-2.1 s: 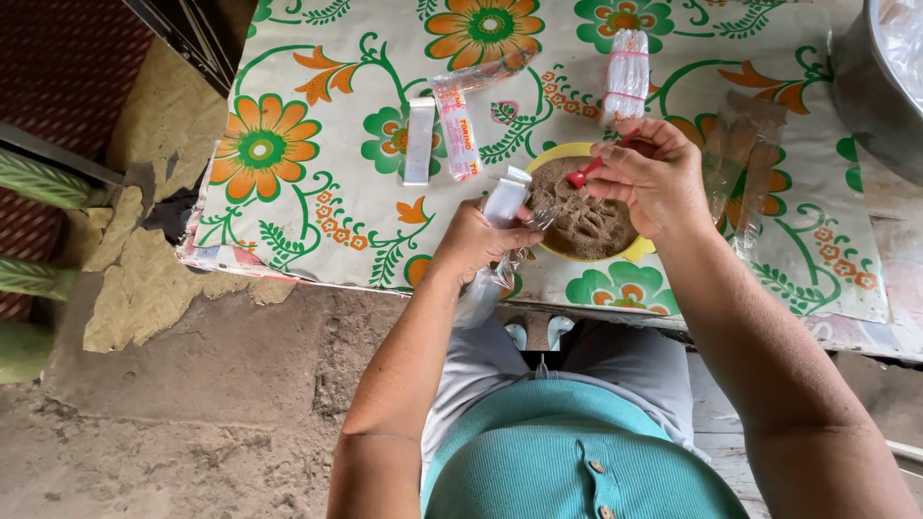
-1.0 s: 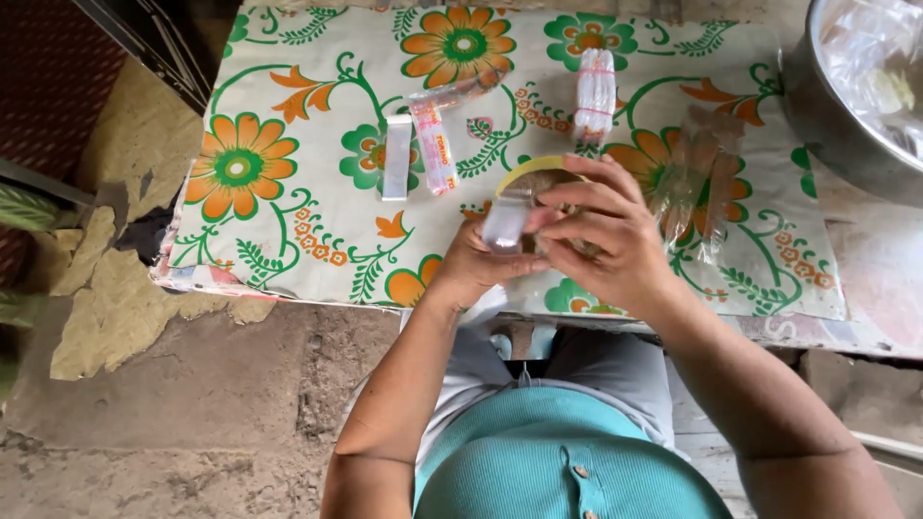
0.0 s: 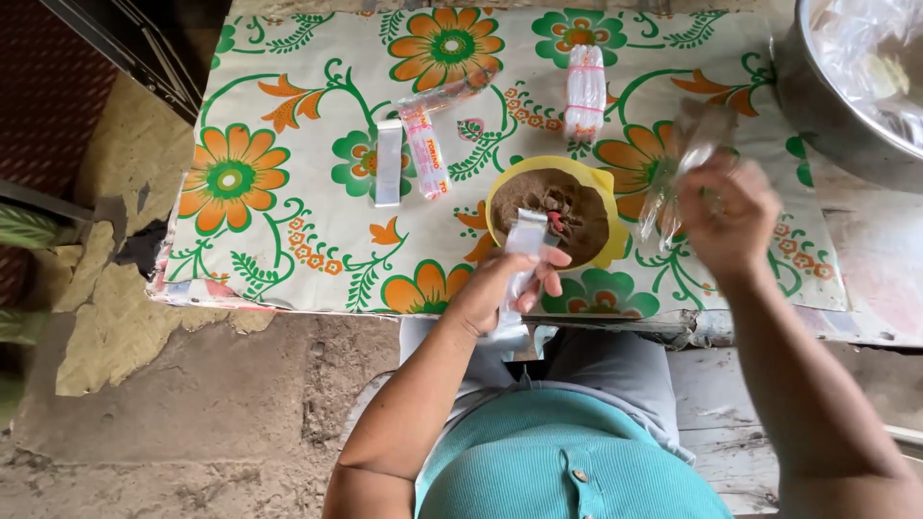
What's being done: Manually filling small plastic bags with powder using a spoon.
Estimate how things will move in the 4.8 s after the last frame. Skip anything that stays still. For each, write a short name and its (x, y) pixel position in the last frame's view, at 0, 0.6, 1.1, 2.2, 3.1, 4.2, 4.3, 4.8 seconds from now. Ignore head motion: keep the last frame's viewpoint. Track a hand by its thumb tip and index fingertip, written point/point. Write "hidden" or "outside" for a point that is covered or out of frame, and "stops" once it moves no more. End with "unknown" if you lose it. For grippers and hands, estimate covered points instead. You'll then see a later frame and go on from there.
small red plastic spoon: (554, 222) hidden hidden (541, 261) (528, 186) (529, 226) (529, 237) (529, 237)
stack of narrow clear plastic bags: (516, 271) (513, 264) (500, 247) (454, 272) (448, 271) (476, 258) (493, 249) (518, 265)
single narrow clear plastic bag: hidden (546, 229) (535, 246) (490, 245) (485, 252) (512, 242) (526, 240) (572, 218)
left hand: (537, 257)/(564, 264) (536, 225)/(556, 234) (544, 238)/(540, 239) (496, 246)/(490, 243) (494, 256)/(486, 247) (527, 247)/(516, 232) (540, 253)/(531, 235) (566, 267)/(564, 247)
right hand: (694, 173)/(685, 183) (563, 224)/(567, 216) (552, 219)/(561, 220) (547, 246)/(534, 245) (534, 184)/(541, 162) (551, 229)/(546, 211) (534, 245)/(536, 212) (577, 196)/(582, 197)

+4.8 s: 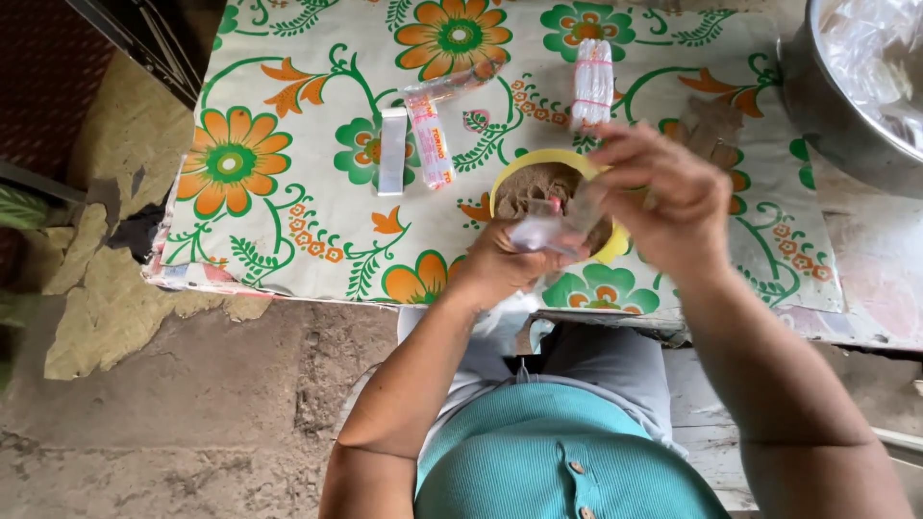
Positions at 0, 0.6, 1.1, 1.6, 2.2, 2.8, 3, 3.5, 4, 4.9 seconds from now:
small red plastic spoon: (555, 208) (555, 208) (555, 208) (555, 208) (555, 208) (555, 208) (555, 208) (554, 226) (560, 183) (551, 180)
stack of narrow clear plastic bags: (524, 257) (510, 265) (518, 260) (495, 267) (496, 249) (491, 250) (488, 253) (484, 260) (459, 266) (463, 264)
single narrow clear plastic bag: (581, 211) (713, 132) hidden hidden hidden hidden hidden hidden hidden hidden
single narrow clear plastic bag: hidden hidden hidden (531, 227) (527, 251) (527, 245) (527, 242) (521, 240) (490, 246) (499, 242)
left hand: (572, 260)/(571, 240) (537, 231)/(559, 250) (553, 225)/(568, 232) (497, 205)/(525, 218) (544, 230)/(537, 228) (545, 239)/(533, 237) (543, 230)/(537, 236) (527, 233)/(521, 229) (495, 239)/(488, 231) (506, 243)/(494, 233)
right hand: (588, 188)/(594, 188) (764, 118)/(751, 127) (603, 231)/(610, 190) (558, 200)/(552, 177) (547, 204)/(549, 205) (551, 215)/(551, 208) (552, 210)/(557, 210) (565, 235)/(547, 236) (568, 171)/(567, 160) (561, 167)/(565, 162)

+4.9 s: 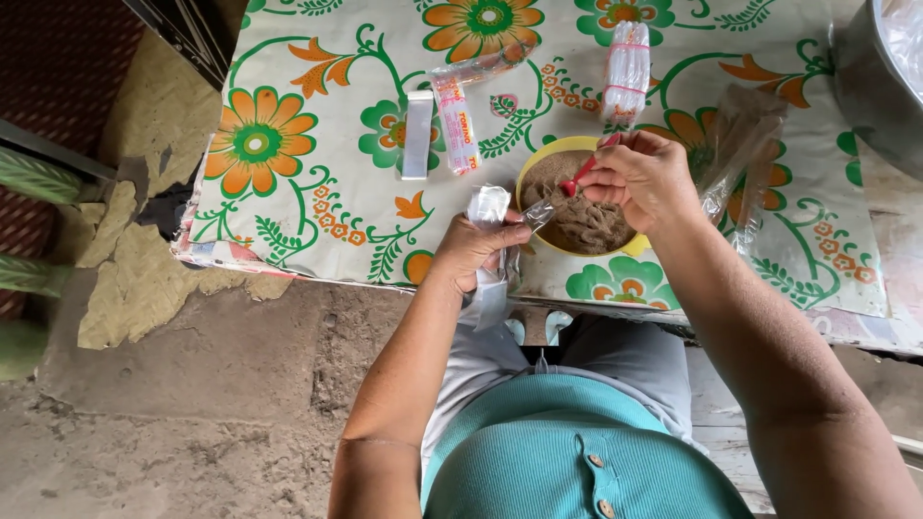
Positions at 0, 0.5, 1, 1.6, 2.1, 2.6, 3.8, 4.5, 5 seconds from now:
small red plastic spoon: (586, 169) (583, 180) (580, 201) stops
stack of narrow clear plastic bags: (487, 252) (499, 243) (517, 243) (570, 248) (563, 254) (568, 289) (556, 268) (501, 257) (534, 236)
single narrow clear plastic bag: (525, 231) (534, 229) (563, 227) (645, 195) (628, 211) (771, 82) hidden hidden hidden
single narrow clear plastic bag: hidden hidden hidden hidden hidden hidden hidden (583, 209) (573, 226)
left hand: (532, 232)/(520, 221) (546, 222)/(536, 206) (567, 242)/(567, 220) (621, 264)/(617, 241) (613, 266)/(609, 244) (624, 299)/(621, 283) (585, 232)/(608, 253) (525, 199)/(547, 213) (599, 221)/(592, 211)
right hand: (595, 155)/(599, 150) (589, 171)/(591, 166) (578, 210)/(588, 211) (664, 133)/(687, 127) (649, 192)/(653, 187) outside (700, 215)/(708, 215) (609, 195)/(616, 184) (594, 213)/(607, 198)

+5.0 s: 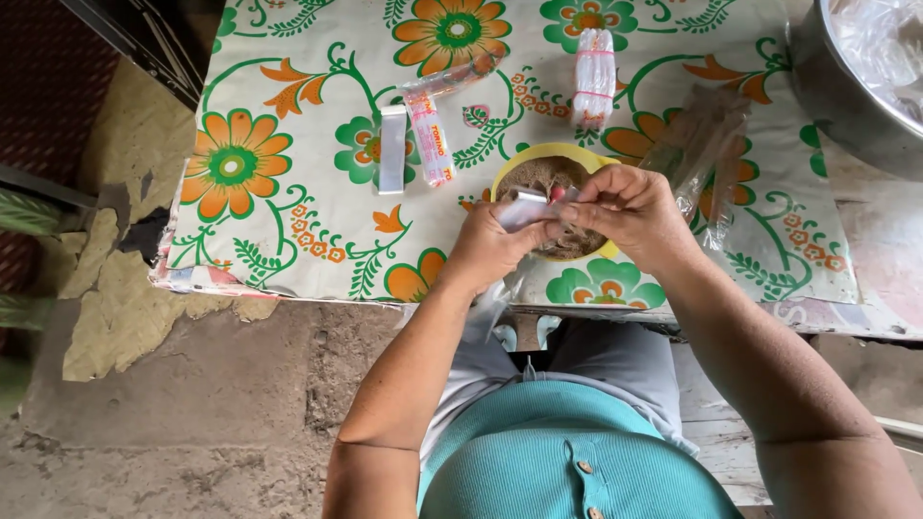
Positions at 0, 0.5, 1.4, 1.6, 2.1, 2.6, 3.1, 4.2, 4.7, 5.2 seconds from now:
small red plastic spoon: (555, 198) (555, 198) (555, 198) (544, 211) (533, 197) (525, 185) (554, 172) (568, 210) stops
stack of narrow clear plastic bags: (508, 242) (504, 245) (486, 260) (472, 262) (455, 264) (452, 265) (460, 262) (491, 249) (535, 257) (530, 269)
single narrow clear plastic bag: (545, 231) (544, 238) (528, 237) (510, 231) (484, 238) (485, 240) (496, 233) (550, 217) (635, 157) (786, 80)
left hand: (569, 224)/(563, 215) (553, 239)/(546, 237) (539, 243)/(522, 234) (520, 239)/(505, 229) (498, 235)/(484, 229) (498, 241)/(484, 236) (510, 237)/(495, 228) (548, 243)/(538, 223) (587, 260)/(590, 236) (580, 270)/(584, 245)
right hand: (565, 217)/(577, 202) (562, 216)/(574, 209) (557, 231)/(563, 223) (565, 212)/(565, 202) (549, 187)/(536, 189) (531, 178)/(529, 168) (566, 155)/(571, 143) (566, 196)/(573, 198) (673, 98)/(677, 89) outside/(914, 32)

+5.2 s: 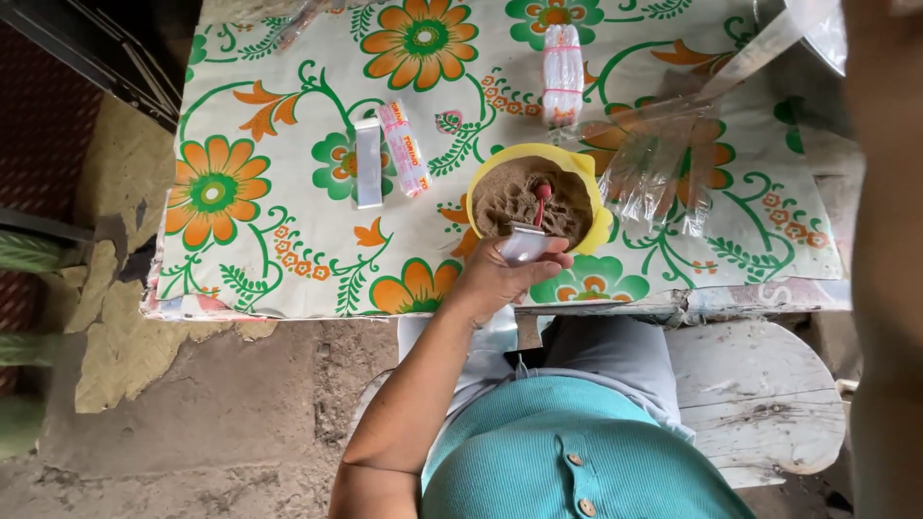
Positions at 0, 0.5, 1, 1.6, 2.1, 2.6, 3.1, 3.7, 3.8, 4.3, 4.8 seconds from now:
stack of narrow clear plastic bags: (511, 271) (499, 271) (480, 278) (487, 269) (474, 282) (471, 284) (467, 284) (470, 276) (479, 271) (474, 268) (449, 249)
large metal pot of bags: (810, 58) (810, 58) (810, 58) (810, 58) (810, 58) (868, 92) (803, 124) stops
loose pile of clear plastic bags: (656, 166) (656, 166) (669, 160) (670, 153) (690, 142) stops
left hand: (559, 268)/(563, 243) (547, 259)/(556, 240) (531, 264)/(532, 240) (535, 259)/(539, 237) (514, 259)/(523, 245) (511, 254)/(520, 240) (506, 254)/(515, 239) (494, 230)/(513, 214) (492, 226)/(521, 208) (515, 226)/(520, 210) (496, 209)/(489, 209)
right hand: (917, 18)/(873, 1) (719, 191)/(712, 178) (621, 144)/(614, 141) (710, 144)/(679, 128) (674, 189)/(674, 181) (876, 166)/(871, 132) (773, 195)/(813, 163) (672, 224)/(668, 185) (655, 212)/(664, 171) (514, 210)/(513, 192) (526, 202)/(529, 197)

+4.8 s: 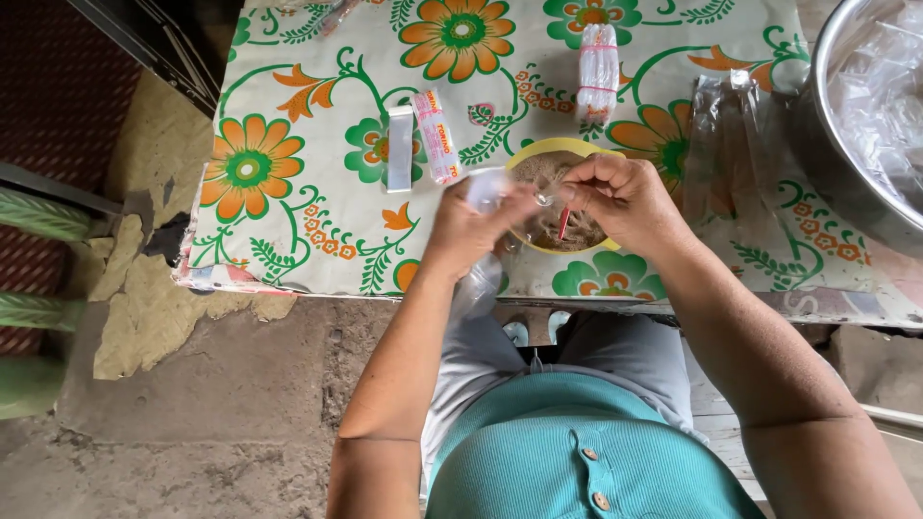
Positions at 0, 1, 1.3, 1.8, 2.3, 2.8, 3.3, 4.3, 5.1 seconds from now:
small red plastic spoon: (564, 218) (564, 218) (564, 218) (554, 205) (546, 194) (564, 183) (539, 189) (573, 170) (570, 196)
stack of narrow clear plastic bags: (482, 234) (489, 240) (487, 245) (468, 257) (463, 264) (471, 264) (456, 257) (486, 247) (506, 247)
single narrow clear plastic bag: (537, 205) (536, 214) (534, 216) (499, 233) (498, 239) (510, 239) (489, 234) (514, 235) (549, 222)
left hand: (533, 196)/(524, 197) (548, 229)/(527, 216) (547, 230)/(526, 217) (515, 234)/(498, 226) (514, 245)/(498, 233) (525, 248)/(508, 234) (502, 252)/(485, 238) (541, 231)/(523, 210) (564, 259)/(558, 220)
right hand: (561, 193)/(564, 188) (575, 194)/(577, 181) (566, 198)/(565, 192) (572, 182)/(565, 187) (547, 191)/(547, 177) (566, 164)/(570, 157) (540, 179)/(542, 170) (576, 157)/(583, 147) (556, 224)/(567, 226)

